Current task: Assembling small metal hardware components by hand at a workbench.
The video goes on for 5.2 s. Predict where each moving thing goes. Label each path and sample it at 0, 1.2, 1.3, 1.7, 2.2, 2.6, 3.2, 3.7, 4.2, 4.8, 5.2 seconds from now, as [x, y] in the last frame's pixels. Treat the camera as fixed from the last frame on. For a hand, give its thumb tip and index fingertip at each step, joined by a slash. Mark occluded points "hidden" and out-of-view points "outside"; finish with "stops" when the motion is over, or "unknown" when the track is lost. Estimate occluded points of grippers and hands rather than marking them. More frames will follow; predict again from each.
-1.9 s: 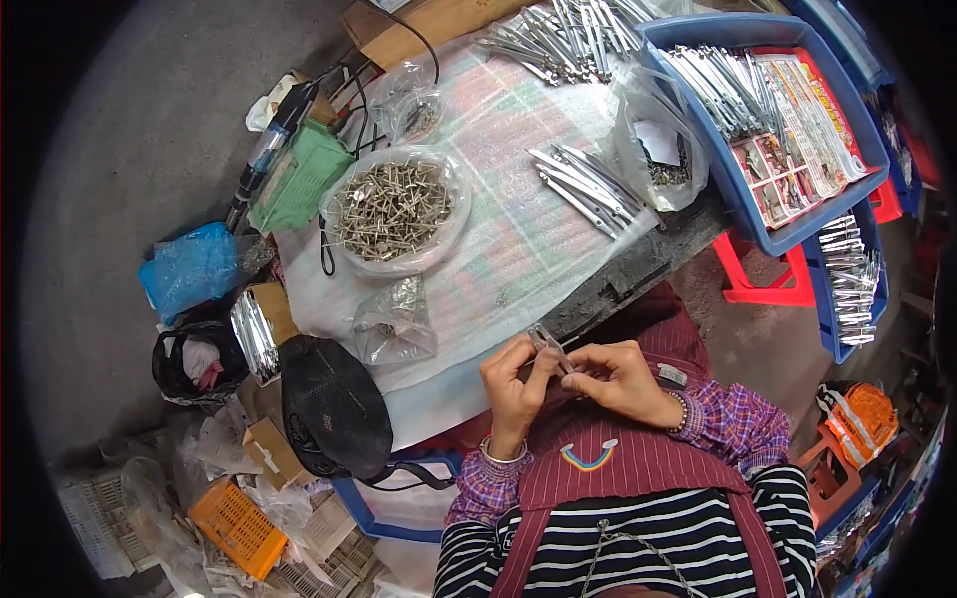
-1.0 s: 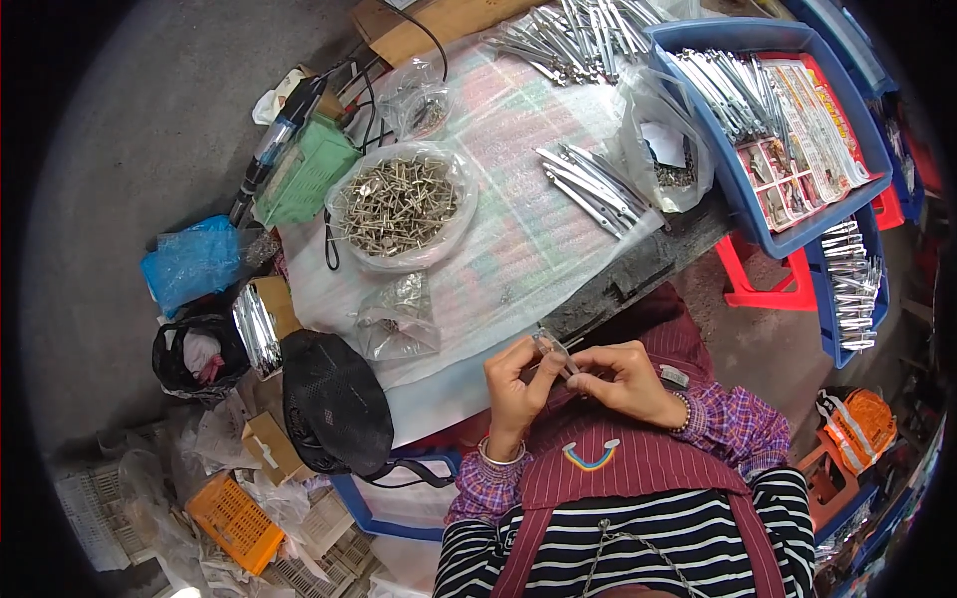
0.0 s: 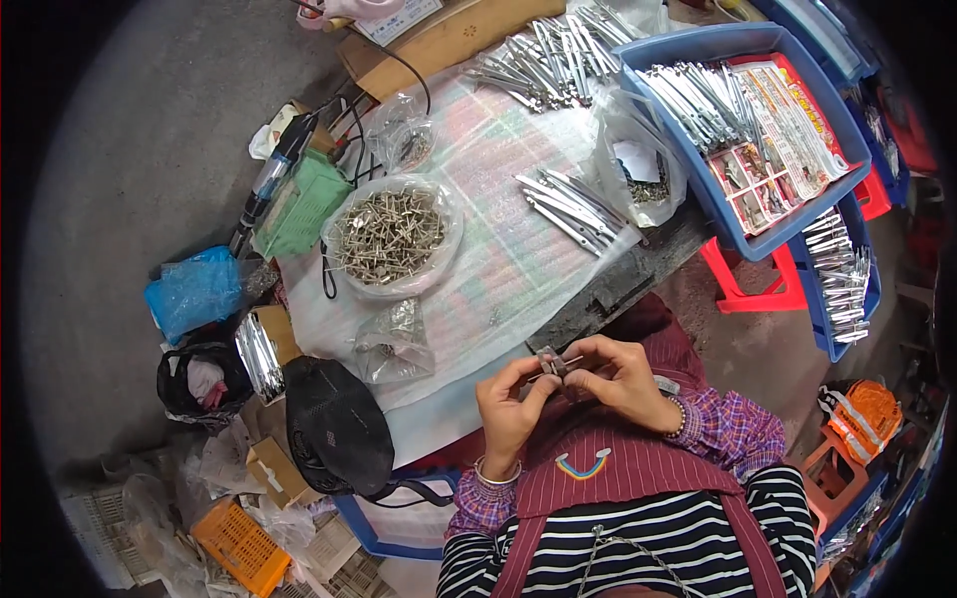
silver metal compass leg: [558, 366] [520, 256] [515, 263] [521, 268] [546, 262] stops
silver metal compass leg: [547, 368] [494, 394] [496, 399] [502, 382] [528, 361] [488, 377] [531, 373] [543, 373] [536, 381] [533, 381] [536, 388]
threaded screw with thumbwheel: [553, 369] [483, 383] [486, 388] [493, 374] [533, 360] [640, 296] [576, 355] [602, 354] [564, 380] [558, 372] [565, 386]
left hand: [551, 377]/[544, 360] [484, 385]/[473, 375] [486, 388]/[476, 378] [496, 379]/[485, 367] [536, 370]/[528, 351] [485, 365]/[482, 357] [525, 369]/[523, 357] [539, 370]/[538, 360] [543, 381]/[538, 368] [544, 383]/[535, 369] [538, 380]/[542, 381]
right hand: [570, 377]/[567, 361] [533, 264]/[528, 256] [534, 266]/[531, 258] [546, 274]/[534, 260] [549, 367]/[541, 351] [642, 287]/[640, 297] [583, 346]/[573, 348] [583, 368]/[581, 358] [574, 395]/[565, 373] [563, 389]/[564, 372] [563, 398]/[568, 382]

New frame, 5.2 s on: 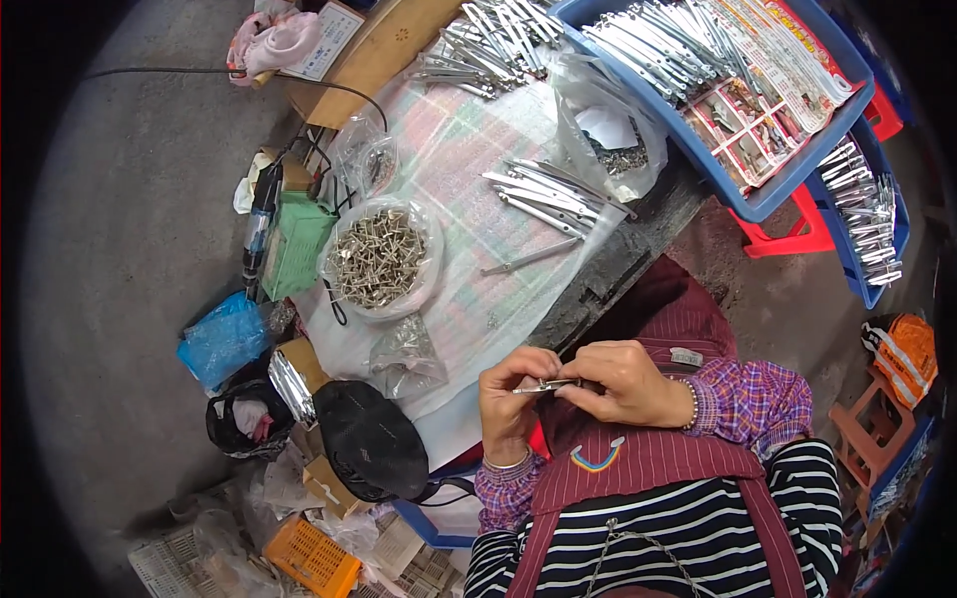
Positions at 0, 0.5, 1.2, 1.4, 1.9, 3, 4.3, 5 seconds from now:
threaded screw with thumbwheel: [568, 383] [574, 387] [579, 380] [577, 380] [573, 381] [554, 396] [544, 390] [539, 396]
left hand: [537, 382]/[546, 379] [542, 382]/[550, 385] [551, 393]/[550, 380] [557, 391]/[548, 380] [546, 383]/[541, 380] [546, 393]/[543, 385] stops
right hand: [568, 395]/[571, 378] [569, 400]/[574, 386] [570, 392]/[576, 380] [569, 394]/[575, 381] [563, 393]/[569, 379] [576, 417]/[569, 396] [565, 407]/[553, 389] [563, 420]/[556, 400]

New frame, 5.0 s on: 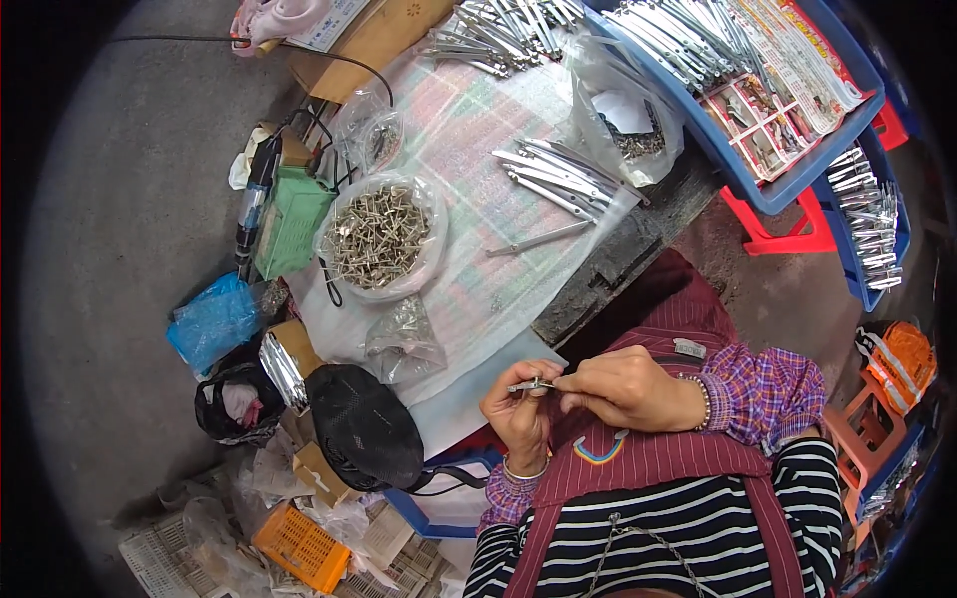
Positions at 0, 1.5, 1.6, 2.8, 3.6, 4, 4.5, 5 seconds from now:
silver metal compass leg: [540, 239] [540, 239] [540, 239] [507, 248] [588, 323] stops
silver metal compass leg: [526, 386] [549, 364] [551, 364] [491, 363] [545, 347] [545, 347] [545, 354] [550, 359]
threaded screw with thumbwheel: [544, 384] [558, 363] [560, 364] [508, 361] [569, 333] stops
left hand: [543, 382]/[535, 370] [547, 365]/[546, 354] [549, 368]/[548, 357] [485, 363]/[491, 351] [567, 333]/[564, 328] [571, 338]/[571, 331] [566, 340]/[562, 332] [567, 341]/[562, 331]
right hand: [568, 410]/[562, 388] [574, 372]/[568, 361] [576, 375]/[569, 363] [530, 249]/[519, 237] [593, 327]/[574, 318] [593, 329]/[583, 321] stops

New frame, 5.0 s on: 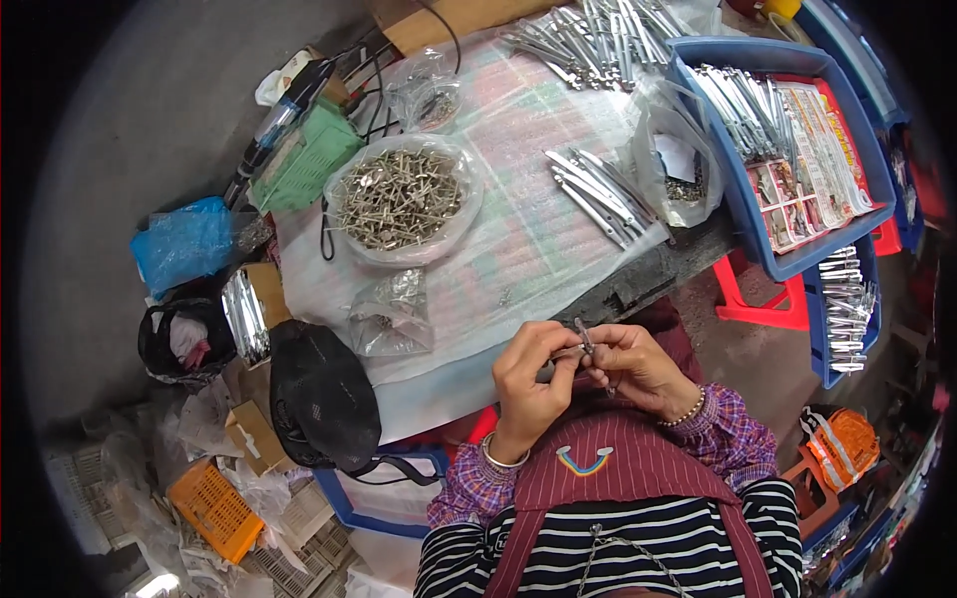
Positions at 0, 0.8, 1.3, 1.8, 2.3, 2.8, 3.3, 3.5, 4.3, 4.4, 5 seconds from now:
silver metal compass leg: [550, 365] [558, 368] [557, 369] [563, 372] [555, 349] [562, 357] stops
threaded screw with thumbwheel: [570, 350] [579, 358] [579, 362] [582, 365] [578, 349] [583, 358] [579, 361] [577, 349] stops
left hand: [569, 350]/[570, 339] [575, 364]/[571, 348] [577, 371]/[571, 352] [577, 369]/[573, 353] [564, 363]/[554, 343] [567, 369]/[560, 359] [569, 366]/[564, 357] stops
right hand: [595, 350]/[577, 339] [606, 343]/[590, 332] [603, 352]/[593, 339] [592, 362]/[588, 350] [591, 355]/[585, 341] [585, 367]/[583, 346] [582, 370]/[579, 349] [583, 360]/[581, 339] [585, 358]/[583, 344] [588, 360]/[586, 346] [578, 366]/[579, 353]

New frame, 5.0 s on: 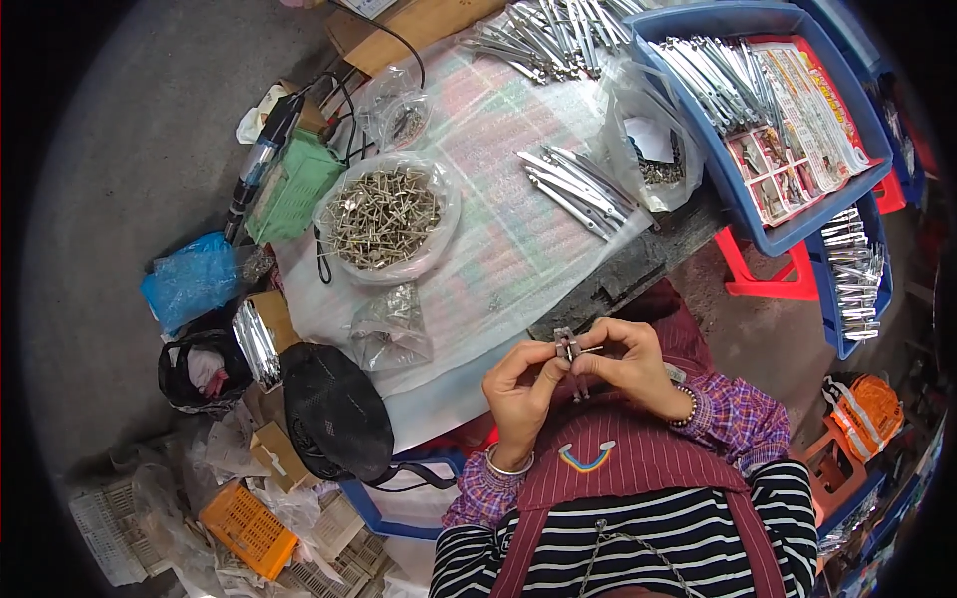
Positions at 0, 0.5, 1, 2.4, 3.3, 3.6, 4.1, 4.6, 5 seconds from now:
silver metal compass leg: [574, 356] [566, 346] [591, 364] [584, 362] [562, 364] [563, 375] [557, 367] [557, 350] [554, 348]
silver metal compass leg: [562, 351] [552, 343] [571, 390] [562, 388] [552, 364] [548, 375] [533, 346] stops
threaded screw with thumbwheel: [570, 351] [557, 340] [577, 393] [570, 393] [554, 370] [555, 378] [543, 344] stops
left hand: [562, 359]/[558, 350] [553, 347]/[546, 331] [567, 398]/[569, 383] [557, 398]/[561, 381] [549, 370]/[542, 358] [547, 385]/[545, 369] [537, 354]/[531, 339] [541, 353]/[532, 335] [541, 351]/[529, 332]
right hand: [573, 364]/[573, 350] [574, 369]/[565, 356] [596, 331]/[595, 296] [589, 321]/[596, 293] [566, 389]/[556, 365] [575, 360]/[570, 347] [564, 380]/[563, 303] [559, 372]/[550, 354] [556, 375]/[547, 359]

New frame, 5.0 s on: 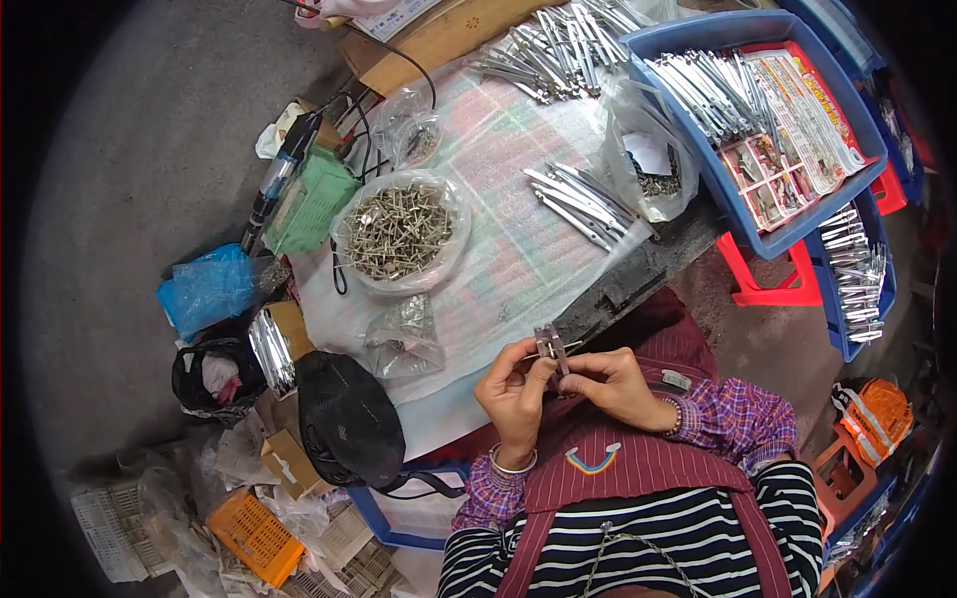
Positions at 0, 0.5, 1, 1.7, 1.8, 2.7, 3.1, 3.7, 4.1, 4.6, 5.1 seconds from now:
silver metal compass leg: [561, 356] [561, 356] [558, 355] [562, 356] [561, 356] [562, 353] [564, 350] [568, 345] [640, 71] hidden hidden
silver metal compass leg: [544, 351] [547, 353] [546, 352] [550, 356] [549, 356] [550, 351] [552, 348] [557, 347] [630, 73] hidden hidden
left hand: [548, 359]/[537, 340] [549, 354]/[544, 348] [557, 358]/[553, 350] [560, 360]/[556, 353] [559, 358]/[555, 350] [555, 354]/[551, 352] [558, 349]/[552, 347] [544, 346]/[539, 332] [496, 352]/[489, 344] [503, 358]/[497, 349] [516, 345]/[509, 338]
right hand: [564, 382]/[555, 367] [564, 383]/[557, 373] [566, 388]/[560, 375] [568, 386]/[562, 376] [567, 386]/[562, 376] [567, 381]/[561, 373] [568, 382]/[562, 373] [571, 368]/[559, 362] [637, 83]/[617, 58] [628, 22]/[633, 21] [651, 22]/[633, 11]

